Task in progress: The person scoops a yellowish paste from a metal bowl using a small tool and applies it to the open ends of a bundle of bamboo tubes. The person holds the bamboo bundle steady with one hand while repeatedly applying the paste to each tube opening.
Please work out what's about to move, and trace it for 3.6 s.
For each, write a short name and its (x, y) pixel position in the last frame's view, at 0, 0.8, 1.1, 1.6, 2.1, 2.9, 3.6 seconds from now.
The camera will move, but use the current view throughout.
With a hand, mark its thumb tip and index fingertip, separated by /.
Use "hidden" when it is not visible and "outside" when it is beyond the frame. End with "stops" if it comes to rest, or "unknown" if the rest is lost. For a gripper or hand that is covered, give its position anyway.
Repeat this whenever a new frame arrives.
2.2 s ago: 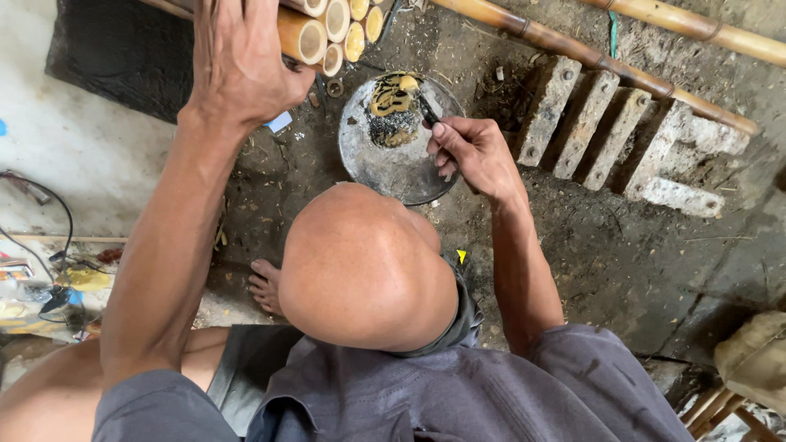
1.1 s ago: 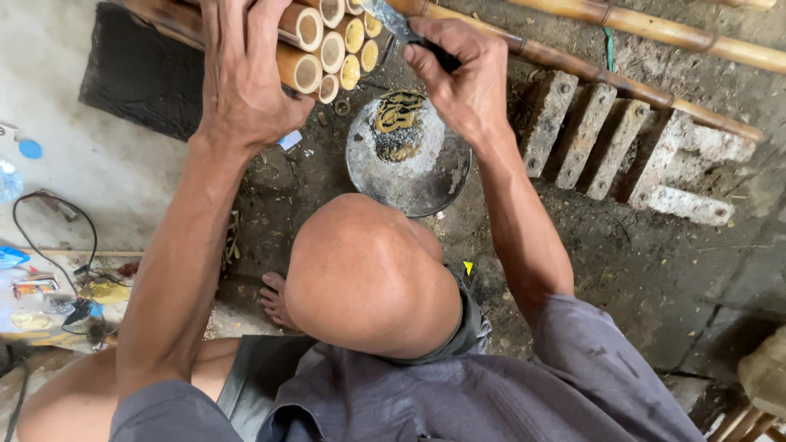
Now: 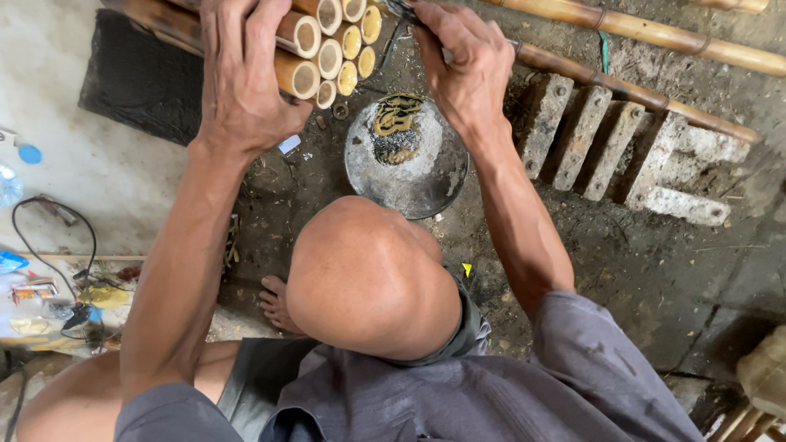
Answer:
small putty knife with black handle: (408, 12) (405, 37) (411, 22) (412, 40) (413, 57) (412, 45) (407, 36)
right hand: (422, 25)/(416, 7) (409, 42)/(401, 30) (402, 28)/(405, 8) (419, 45)/(417, 46) (405, 58)/(401, 59) (428, 54)/(415, 54) (423, 49)/(412, 41)

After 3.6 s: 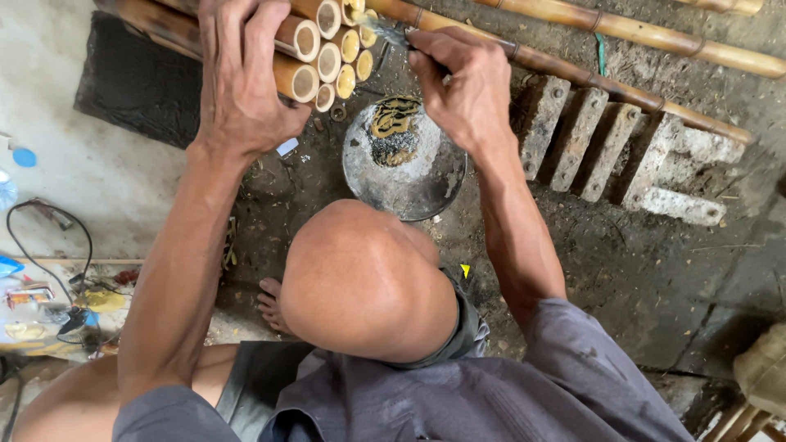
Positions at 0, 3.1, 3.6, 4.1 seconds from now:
small putty knife with black handle: (404, 39) (391, 105) (388, 110) (393, 107)
bundle of bamboo tubes: (286, 43) hidden (291, 64) (293, 64)
right hand: (421, 53)/(409, 44) (410, 93)/(423, 112) (410, 99)/(423, 117) (412, 92)/(427, 109)

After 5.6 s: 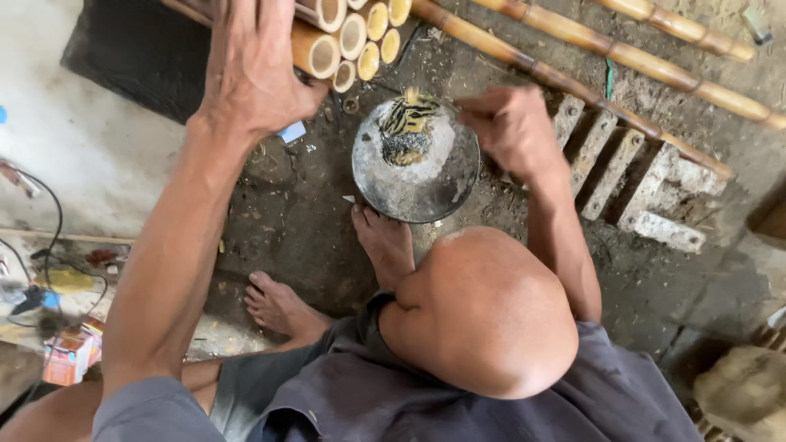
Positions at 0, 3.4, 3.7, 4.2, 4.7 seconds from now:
small putty knife with black handle: (454, 107) (429, 104) (454, 119) (443, 106) (424, 98)
bundle of bamboo tubes: (312, 27) (325, 47) (325, 49) (331, 44) (332, 47)
left hand: (342, 69)/outside (328, 91)/(312, 9) (319, 100)/(319, 5) (327, 96)/outside (320, 99)/(328, 2)
right hand: (460, 106)/(454, 115) (454, 105)/(450, 135) (481, 122)/(475, 145) (462, 106)/(465, 132) (442, 100)/(435, 119)

